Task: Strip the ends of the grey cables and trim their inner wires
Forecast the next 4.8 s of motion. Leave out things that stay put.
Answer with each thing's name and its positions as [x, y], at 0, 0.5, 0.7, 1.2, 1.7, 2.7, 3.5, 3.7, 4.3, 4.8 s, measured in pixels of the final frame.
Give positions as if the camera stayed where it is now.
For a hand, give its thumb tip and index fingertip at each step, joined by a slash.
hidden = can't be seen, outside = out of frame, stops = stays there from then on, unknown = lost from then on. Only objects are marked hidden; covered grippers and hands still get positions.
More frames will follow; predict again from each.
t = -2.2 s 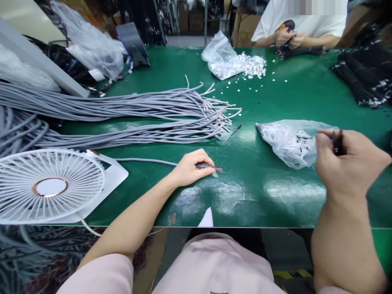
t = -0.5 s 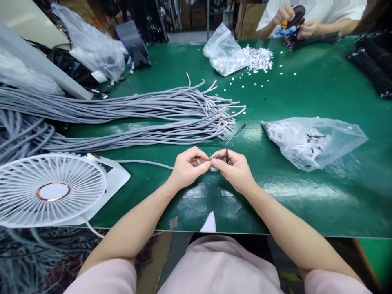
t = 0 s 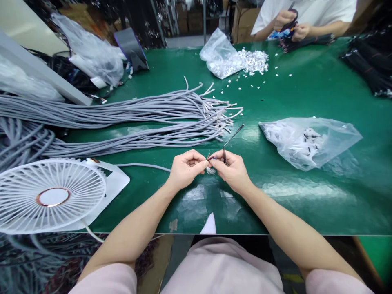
grey cable: [153, 166] [153, 166] [153, 166] [154, 167] [155, 166] [154, 156] [147, 168] stops
black thread snips: [224, 158] [224, 159] [225, 159] [224, 159] [223, 155] [223, 159] [218, 155] [214, 158] [213, 164] [213, 165]
left hand: [211, 163]/[205, 164] [210, 164]/[206, 163] [210, 163]/[206, 162] [211, 164]/[206, 162] [212, 165]/[206, 163] [208, 166]/[206, 160] [206, 163]/[208, 159] [206, 165]/[207, 161] [206, 171]/[206, 165] [201, 165]/[205, 155]
right hand: [210, 159]/[209, 160] [209, 160]/[210, 161] [211, 159]/[209, 160] [210, 160]/[209, 161] [211, 159]/[211, 160] [210, 159]/[210, 162] [213, 161]/[207, 154] [213, 163]/[205, 154] [207, 167]/[204, 162] [206, 168]/[202, 165]

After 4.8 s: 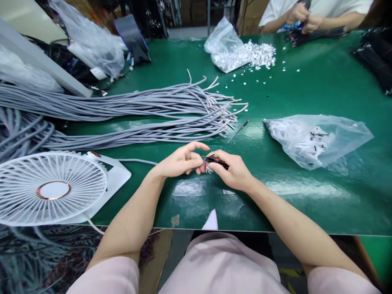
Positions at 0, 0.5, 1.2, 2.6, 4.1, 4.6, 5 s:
grey cable: [147, 162] [149, 161] [155, 160] [157, 163] [154, 164] [153, 165] [157, 163]
black thread snips: [217, 162] [214, 165] [221, 163] [339, 161] [227, 161] [245, 151] [234, 171]
left hand: [205, 161]/[209, 151] [208, 161]/[209, 161] [206, 148]/[204, 152] [211, 181]/[210, 177] [213, 163]/[209, 162] [212, 187]/[210, 189] [192, 145]/[192, 142]
right hand: [210, 164]/[205, 161] [207, 167]/[204, 165] [213, 164]/[207, 161] [312, 147]/[313, 158] [215, 161]/[215, 163] [231, 150]/[231, 150] [231, 155]/[229, 151]

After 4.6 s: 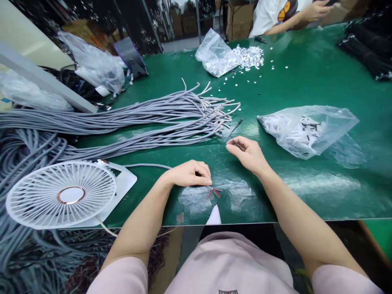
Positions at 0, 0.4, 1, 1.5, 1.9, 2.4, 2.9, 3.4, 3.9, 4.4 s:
grey cable: hidden hidden [153, 158] [157, 165] [166, 165] stops
black thread snips: [239, 146] [230, 165] stops
thin metal pick with black handle: [234, 129] [234, 129] [244, 129] [255, 128] [236, 147] [234, 152] [243, 162] [238, 155] [237, 157] [245, 157]
left hand: [212, 182]/[210, 185] [191, 146]/[191, 143] [193, 156]/[191, 157] [209, 163]/[212, 160] [214, 159]/[218, 156] [215, 158]/[218, 155] [217, 160]/[221, 159] [212, 156]/[213, 165] [214, 158]/[216, 168] [217, 161]/[218, 163]
right hand: [227, 146]/[227, 147] [228, 152]/[226, 149] [240, 141]/[238, 142] [253, 134]/[244, 131] [239, 150]/[231, 148] [237, 152]/[231, 151] [239, 156]/[236, 160] [234, 154]/[234, 157] [229, 160]/[230, 165] [245, 156]/[244, 161]

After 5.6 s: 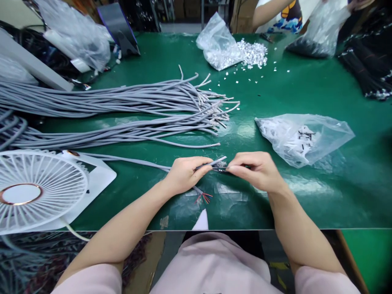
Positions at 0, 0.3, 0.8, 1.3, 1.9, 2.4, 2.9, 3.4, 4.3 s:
thin metal pick with black handle: [239, 167] [240, 159] [237, 165] [234, 163] [233, 160] [233, 171] [221, 166] [240, 154] [226, 156]
left hand: [211, 167]/[214, 165] [210, 164]/[213, 165] [210, 167]/[213, 167] [210, 168]/[211, 168] [209, 168]/[215, 165] [208, 163]/[214, 153] [205, 161]/[213, 152] [207, 167]/[210, 143] [204, 161]/[202, 139]
right hand: [230, 167]/[231, 173] [237, 159]/[237, 164] [228, 165]/[229, 169] [226, 163]/[226, 167] [225, 160]/[226, 165] [223, 164]/[218, 158] [213, 161]/[208, 162] [222, 162]/[219, 147] [210, 163]/[210, 165]

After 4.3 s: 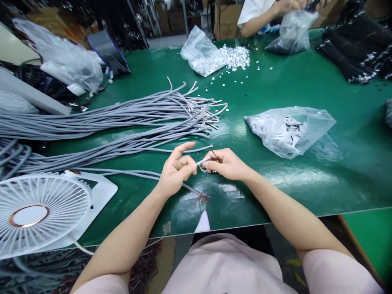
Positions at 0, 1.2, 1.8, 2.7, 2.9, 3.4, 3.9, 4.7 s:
grey cable: [150, 173] [154, 173] [151, 173] [145, 172] [146, 172] [146, 172] [139, 174] [151, 174]
black thread snips: [211, 171] [211, 171] [211, 171] [211, 157] [210, 160] [209, 160] [206, 161] [216, 167]
thin metal pick with black handle: [216, 156] [219, 154] [222, 154] [237, 158] stops
left hand: [196, 164]/[193, 143] [201, 164]/[200, 162] [201, 159]/[201, 162] [194, 153]/[192, 164] [195, 153]/[193, 164] [195, 154]/[193, 165] [192, 153]/[191, 166] [204, 159]/[200, 170]
right hand: [203, 165]/[204, 167] [219, 155]/[215, 157] [223, 154]/[220, 155] [209, 164]/[211, 169] [206, 166]/[210, 172] [206, 164]/[211, 172] [205, 167]/[202, 170] [210, 165]/[203, 163]

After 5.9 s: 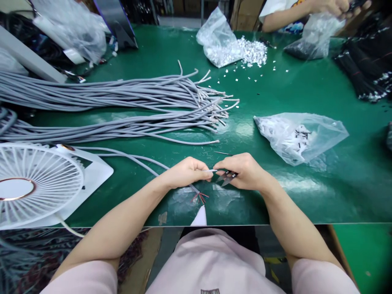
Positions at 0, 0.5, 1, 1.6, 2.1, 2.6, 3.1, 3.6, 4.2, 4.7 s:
black thread snips: [228, 176] [218, 181] [227, 155] [221, 161] [227, 158] [225, 167] [235, 149] [229, 149] [221, 161] [215, 160]
left hand: [215, 175]/[207, 182] [217, 176]/[204, 182] [212, 169]/[209, 172] [210, 163]/[207, 165] [214, 171]/[212, 177] [210, 159]/[212, 153] [215, 165]/[218, 164] [210, 163]/[208, 162] [205, 150]/[203, 153] [205, 153]/[202, 153]
right hand: [222, 172]/[216, 174] [219, 174]/[219, 177] [212, 166]/[213, 168] [210, 160]/[207, 159] [215, 159]/[220, 167] [212, 165]/[218, 174] [213, 153]/[220, 161] [213, 154]/[213, 159] [212, 165]/[217, 164] [211, 164]/[207, 156]

